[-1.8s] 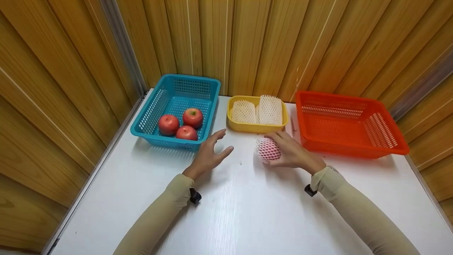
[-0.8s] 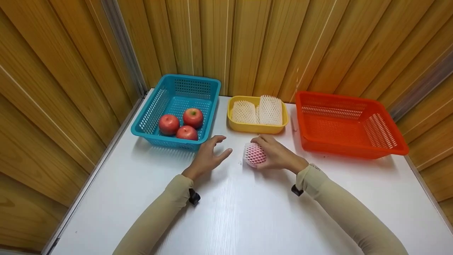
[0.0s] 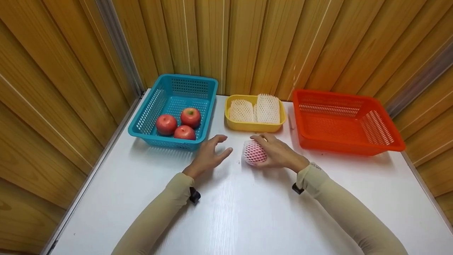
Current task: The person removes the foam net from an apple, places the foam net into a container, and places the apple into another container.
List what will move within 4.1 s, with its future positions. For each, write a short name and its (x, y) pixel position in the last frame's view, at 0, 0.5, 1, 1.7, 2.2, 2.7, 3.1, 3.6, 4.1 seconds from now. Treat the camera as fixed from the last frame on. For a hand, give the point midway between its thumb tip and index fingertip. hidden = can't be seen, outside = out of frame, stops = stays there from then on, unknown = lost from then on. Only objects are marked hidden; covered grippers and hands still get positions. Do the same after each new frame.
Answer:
white foam net: (254, 153) (255, 153) (258, 154) (260, 154) stops
left hand: (234, 146) (238, 149) (244, 152) (249, 152) (254, 153) (258, 155) stops
right hand: (255, 153) (259, 154) (267, 153) (278, 155) (284, 158) (287, 160) (288, 160) (285, 160) (277, 159)

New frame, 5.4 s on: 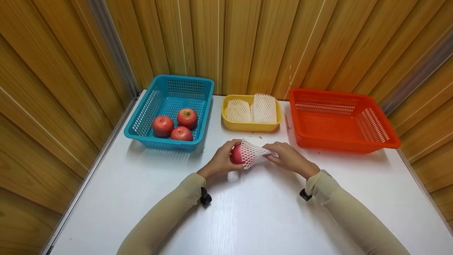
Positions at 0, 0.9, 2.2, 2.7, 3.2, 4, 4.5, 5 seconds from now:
white foam net: (254, 153) (257, 148) (251, 122) (243, 111) (240, 101) (243, 104) stops
left hand: (248, 156) (240, 160) stops
right hand: (266, 156) (270, 149) (263, 125) (255, 117) (250, 109) (252, 113) stops

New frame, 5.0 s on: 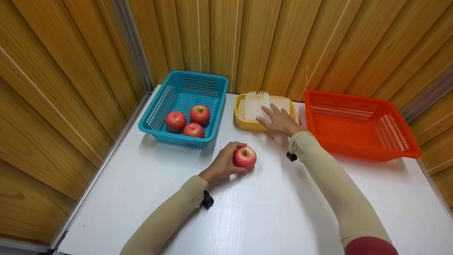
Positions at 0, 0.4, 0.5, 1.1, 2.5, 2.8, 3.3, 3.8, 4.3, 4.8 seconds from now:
red apple: (245, 158) (245, 158) (245, 158) (245, 158) (206, 107) (195, 100) (185, 91) (183, 88) (183, 92) (183, 98)
left hand: (251, 160) (251, 160) (251, 160) (251, 160) (215, 109) (204, 102) (193, 92) (191, 89) (191, 94) (190, 99)
right hand: (264, 115) (263, 117) (262, 118) (260, 119) (263, 119) (264, 120) (270, 122) (277, 128) (275, 134) (278, 138)

